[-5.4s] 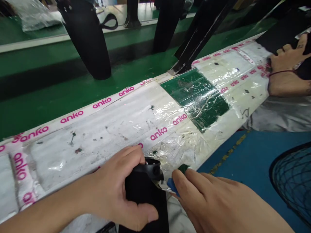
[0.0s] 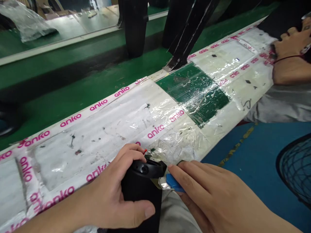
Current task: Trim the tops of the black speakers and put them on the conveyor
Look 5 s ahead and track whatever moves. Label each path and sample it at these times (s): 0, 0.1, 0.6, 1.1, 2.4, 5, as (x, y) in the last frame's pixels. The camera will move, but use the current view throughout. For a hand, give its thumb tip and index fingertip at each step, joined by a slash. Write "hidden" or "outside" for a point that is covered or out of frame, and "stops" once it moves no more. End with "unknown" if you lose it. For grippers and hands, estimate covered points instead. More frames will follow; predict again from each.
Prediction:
black speaker with strap: (141, 196) (141, 196) (141, 196) (141, 196) (140, 213) (139, 203)
left hand: (153, 213)/(148, 162) (153, 211)/(148, 163) (154, 212)/(148, 164) (153, 213)/(149, 167) (150, 195)/(144, 173) (148, 204)/(146, 178)
right hand: (188, 184)/(168, 173) (187, 184)/(167, 171) (193, 188)/(168, 171) (185, 188)/(167, 171) unknown

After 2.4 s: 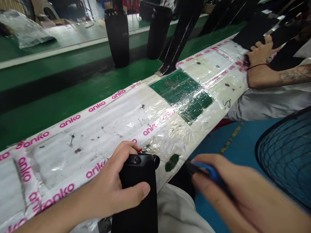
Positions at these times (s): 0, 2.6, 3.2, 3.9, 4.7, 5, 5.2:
blue utility knife: hidden hidden (161, 170) (175, 170) (173, 171) (176, 168) (179, 168)
black speaker with strap: (138, 196) (141, 190) (141, 207) (148, 196) (147, 191) (151, 190) (153, 190)
left hand: (146, 181)/(141, 163) (145, 188)/(143, 166) (150, 184)/(144, 167) (133, 200)/(134, 159) (149, 206)/(141, 162) (150, 198)/(144, 164) (151, 199)/(145, 164)

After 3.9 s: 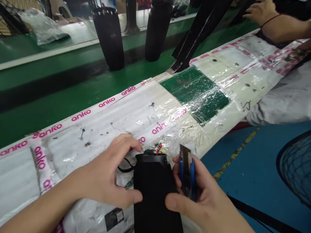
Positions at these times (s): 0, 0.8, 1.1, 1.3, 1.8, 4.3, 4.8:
blue utility knife: (187, 172) (184, 173) (188, 170) (191, 170) (196, 169) hidden hidden
black speaker with strap: (155, 195) (154, 191) (159, 190) (161, 190) (164, 191) outside outside
black speaker with strap: (110, 39) (110, 39) (110, 39) (110, 39) (110, 39) (81, 50) (107, 97)
left hand: (141, 198)/(143, 156) (159, 206)/(150, 161) (160, 199)/(153, 163) (161, 199)/(154, 163) (175, 205)/(149, 160) (66, 33)/(58, 24) (89, 76)/(77, 63)
right hand: (165, 188)/(169, 164) (170, 193)/(171, 169) (178, 183)/(176, 166) (179, 177)/(178, 166) (186, 176)/(185, 164) unknown

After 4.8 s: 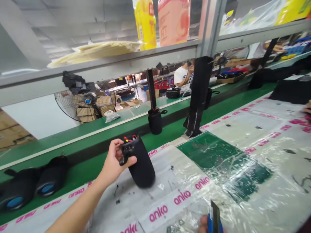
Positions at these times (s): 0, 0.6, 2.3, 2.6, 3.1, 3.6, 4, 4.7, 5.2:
black speaker with strap: (139, 162) outside (156, 232) (158, 232) (158, 228) (156, 229) (156, 228) (158, 232) outside
left hand: (133, 151)/(128, 143) outside/(157, 214) outside outside outside outside outside outside outside

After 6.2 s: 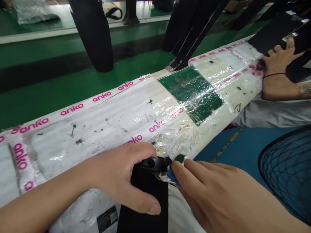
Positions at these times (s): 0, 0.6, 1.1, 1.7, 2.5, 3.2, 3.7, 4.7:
blue utility knife: (173, 175) (172, 172) (170, 165) (197, 180) (190, 180) (175, 167) (177, 166) hidden
black speaker with strap: (146, 196) (147, 196) (146, 201) (157, 191) (147, 189) (149, 187) (151, 190) (146, 191)
left hand: (157, 217)/(148, 173) (164, 215)/(153, 175) (171, 210)/(152, 175) (162, 195)/(154, 148) (163, 186)/(150, 163) (165, 187)/(154, 164) (167, 184)/(151, 167) (162, 180)/(150, 166)
right hand: (198, 187)/(176, 180) (199, 188)/(180, 186) (191, 184)/(178, 180) (169, 194)/(179, 178) (179, 185)/(171, 175) (184, 168)/(173, 165) (191, 171)/(184, 173) unknown

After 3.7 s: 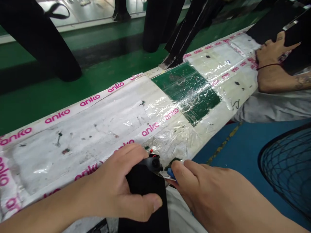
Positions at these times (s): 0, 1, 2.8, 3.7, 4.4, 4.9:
blue utility knife: (171, 173) hidden hidden hidden hidden (181, 194)
black speaker with strap: (145, 197) (140, 198) outside outside stops
black speaker with strap: (41, 39) (41, 39) (41, 39) (64, 97) (126, 190) (150, 219)
left hand: (157, 197)/(140, 178) (152, 192)/(139, 177) outside (17, 64)/(2, 52) (96, 182)/(123, 133) (157, 208)/(161, 150)

